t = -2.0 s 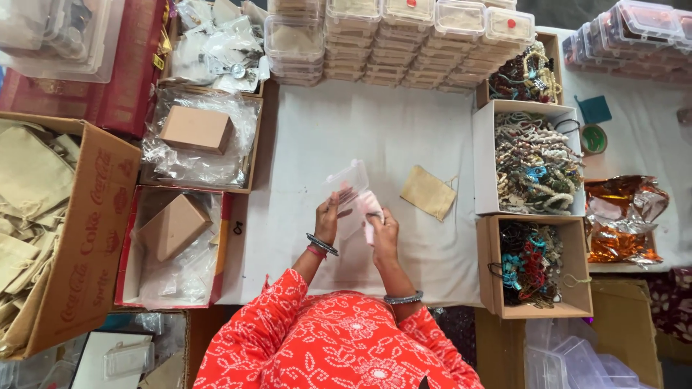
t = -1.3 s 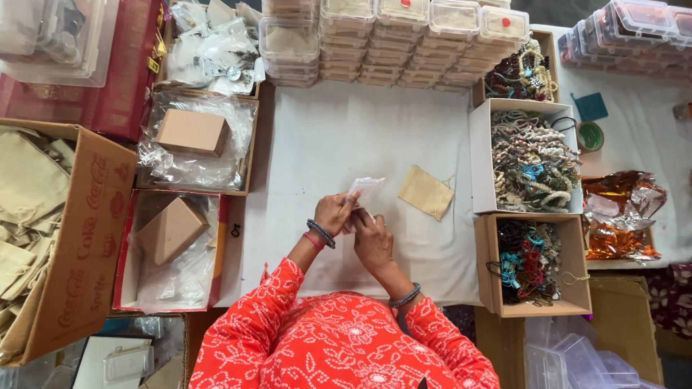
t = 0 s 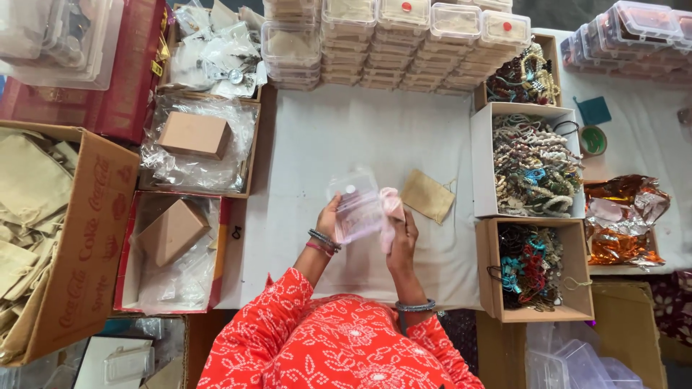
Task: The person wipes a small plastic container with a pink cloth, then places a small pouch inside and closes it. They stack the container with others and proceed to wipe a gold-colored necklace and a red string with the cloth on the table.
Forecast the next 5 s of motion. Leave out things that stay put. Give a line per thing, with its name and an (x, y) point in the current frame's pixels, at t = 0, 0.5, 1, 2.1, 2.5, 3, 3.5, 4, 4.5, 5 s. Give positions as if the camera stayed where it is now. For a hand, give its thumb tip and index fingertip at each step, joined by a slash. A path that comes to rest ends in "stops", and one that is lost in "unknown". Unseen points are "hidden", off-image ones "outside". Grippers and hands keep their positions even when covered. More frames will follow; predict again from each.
small clear plastic container with red sticker: (357, 207) (364, 212) (354, 205) (366, 213) (365, 203) (368, 207) (370, 195) (359, 193) stops
pink cloth: (390, 214) (381, 228) (396, 224) (403, 217) (389, 225) (412, 230) (432, 234) (452, 238) (478, 265) (478, 265)
left hand: (337, 191)/(355, 192) (355, 197)/(365, 199) (328, 196)/(338, 194) (349, 210)/(357, 208) (353, 201)/(359, 194) (356, 207)/(361, 203) (346, 182)/(346, 175) (351, 215)/(335, 188) (350, 229)/(341, 208) (356, 245)/(343, 225)
right hand: (392, 218)/(392, 203) (379, 218)/(372, 209) (394, 230)/(393, 220) (403, 225)/(404, 210) (396, 232)/(396, 217) (350, 237)/(347, 227) (406, 252)/(411, 240) (437, 251)/(445, 237) (439, 217)/(450, 206) (434, 199)/(438, 194)

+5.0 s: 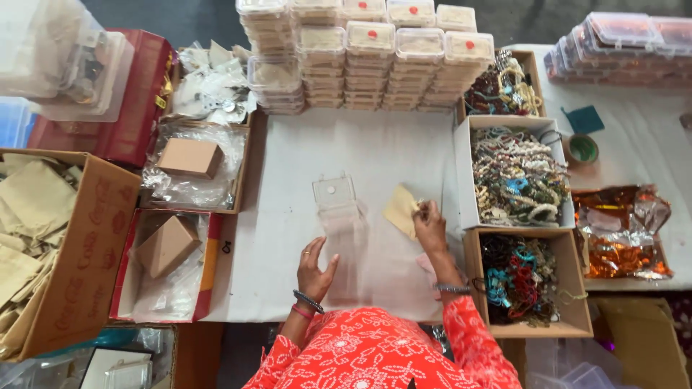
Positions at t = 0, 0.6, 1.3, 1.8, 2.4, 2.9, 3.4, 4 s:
small beige drawstring pouch: (403, 211) (376, 255) (360, 247) (362, 248) (370, 214) (349, 217) (343, 217) (342, 219)
left hand: (337, 256)/(324, 236) (371, 252)/(377, 252) (340, 235)/(355, 226) (358, 249)/(354, 224) (331, 233)/(321, 217) (329, 240)/(321, 218) (332, 249)/(323, 220) (340, 250)/(333, 223)
right hand: (417, 211)/(421, 206) (385, 241)/(384, 233) (368, 256)/(365, 250) (381, 244)/(380, 234) (373, 220)/(373, 215) (352, 219)/(353, 214) (348, 216)/(349, 211) (355, 223)/(351, 206)

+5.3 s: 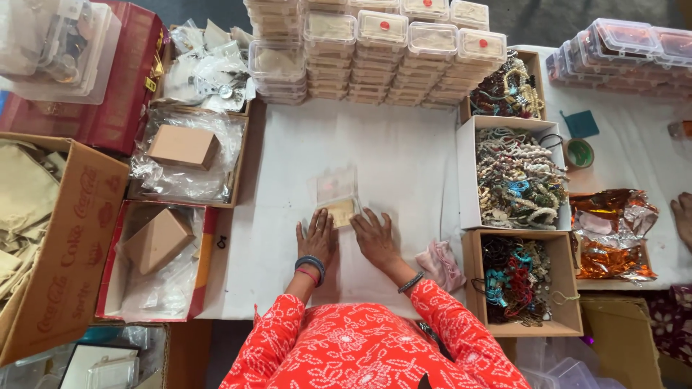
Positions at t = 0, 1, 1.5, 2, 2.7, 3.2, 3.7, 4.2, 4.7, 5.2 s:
small clear plastic container with red sticker: (338, 201) (340, 204) (339, 212) (337, 215) (341, 214) (339, 214) (355, 209) (400, 181) (432, 68) outside
small beige drawstring pouch: (341, 213) (341, 213) (341, 213) (337, 216) (341, 215) (339, 215) (355, 210) (400, 182) (432, 69) outside
left hand: (334, 242)/(329, 214) (326, 242)/(331, 216) (328, 249)/(327, 227) (330, 237)/(322, 214) (332, 231)/(330, 212) (331, 229)/(328, 211) (325, 230)/(314, 209) (327, 231)/(317, 211) (329, 230)/(319, 211) (333, 232)/(323, 213)
right hand: (356, 233)/(351, 219) (349, 180)/(360, 168) (351, 206)/(348, 202) (351, 209)/(347, 202) (353, 213)/(348, 208) (354, 217)/(360, 210) (372, 217)/(375, 208) (419, 190)/(421, 186) (455, 83)/(457, 79) outside

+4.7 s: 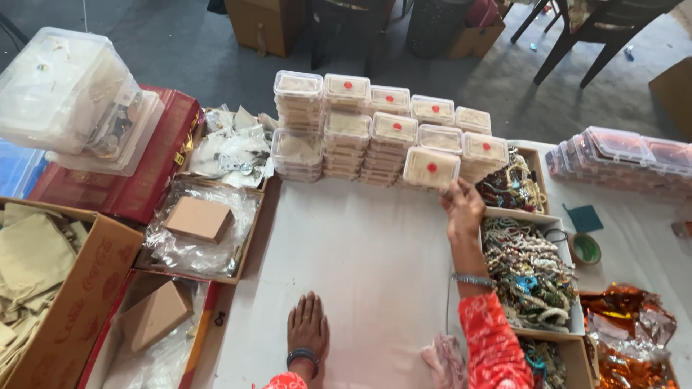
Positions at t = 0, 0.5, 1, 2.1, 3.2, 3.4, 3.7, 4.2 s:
small clear plastic container with red sticker: (431, 169) (404, 95) (401, 95) (393, 92) (431, 123) (431, 123) (431, 123) hidden
small beige drawstring pouch: (431, 170) (404, 95) (401, 95) (393, 92) (431, 123) (431, 123) (431, 123) hidden
left hand: (324, 319)/(316, 296) (329, 319)/(320, 297) (330, 318)/(322, 297) (331, 319)/(322, 296) (331, 314)/(329, 300) (331, 307)/(336, 304) (327, 306)/(333, 307) (327, 310)/(333, 309)
right hand: (454, 184)/(456, 179) (424, 99)/(426, 100) (419, 75)/(428, 74) (391, 116)/(407, 82) (420, 362)/(422, 361) (412, 353)/(414, 350) (439, 366)/(442, 363) outside

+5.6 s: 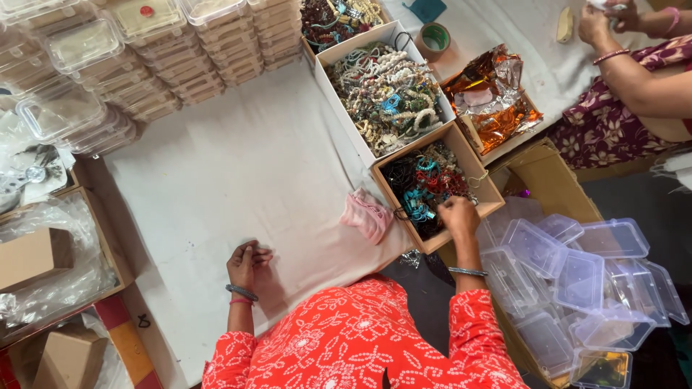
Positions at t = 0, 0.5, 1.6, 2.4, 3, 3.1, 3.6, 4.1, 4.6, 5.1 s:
pink cloth: (367, 216) (367, 216) (367, 216) (367, 216) (367, 216) (367, 216) (367, 216) (352, 213) (266, 246) (263, 249)
thin pale gold necklace: hidden hidden hidden (451, 204) (433, 196) (403, 200) (289, 213) (289, 213) (289, 206) (282, 206)
brown beaded strand: (454, 190) (465, 193) (443, 202) hidden hidden hidden hidden hidden hidden hidden
left hand: (249, 245)/(256, 241) (248, 247)/(255, 242) (248, 246)/(255, 242) (246, 247)/(254, 242) (246, 247)/(253, 242) (246, 248)/(252, 243) (236, 258)/(241, 252) (283, 263)/(267, 240) (275, 270)/(266, 254) (274, 270)/(266, 252)
right hand: (441, 206)/(445, 207) (489, 184)/(487, 185) (450, 214)/(446, 206) (460, 197)/(460, 191) (455, 193)/(454, 187) (430, 199)/(429, 195) (348, 194)/(349, 180) (357, 222)/(352, 202) (289, 241)/(268, 233) (291, 242)/(267, 238)

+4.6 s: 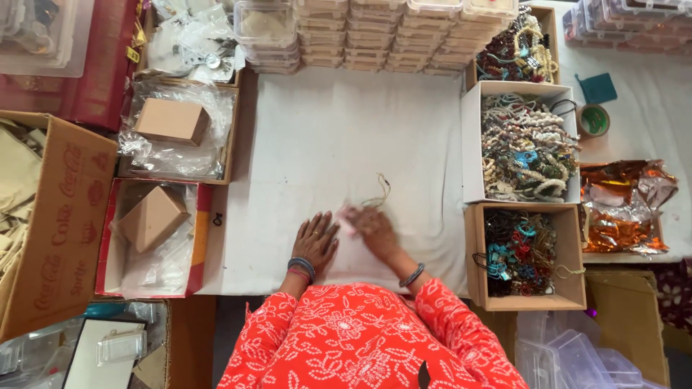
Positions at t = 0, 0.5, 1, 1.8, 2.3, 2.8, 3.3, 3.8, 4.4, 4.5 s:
pink cloth: (348, 217) (343, 219) (369, 194) (369, 201) (427, 196) (426, 198) (427, 198) (428, 197) (416, 196) (371, 205)
thin pale gold necklace: (376, 194) (371, 192) (363, 200) (360, 204) (367, 197) (361, 201) (407, 174) (383, 178) (367, 193) (367, 193)
left hand: (335, 242)/(335, 224) (335, 241)/(336, 223) (334, 241)/(334, 224) (333, 241)/(336, 220) (335, 218)/(334, 210) (380, 201)/(383, 194) (409, 162)/(409, 156) (346, 219)/(342, 202) (341, 244)/(340, 221) (340, 245)/(338, 222)
right hand: (363, 224)/(350, 207) (362, 226)/(346, 211) (385, 202)/(378, 184) (367, 217)/(359, 197) (426, 212)/(427, 192) (427, 213)/(429, 193) (428, 213)/(430, 192) (427, 214)/(429, 193) (415, 211)/(412, 191) (390, 217)/(382, 196)

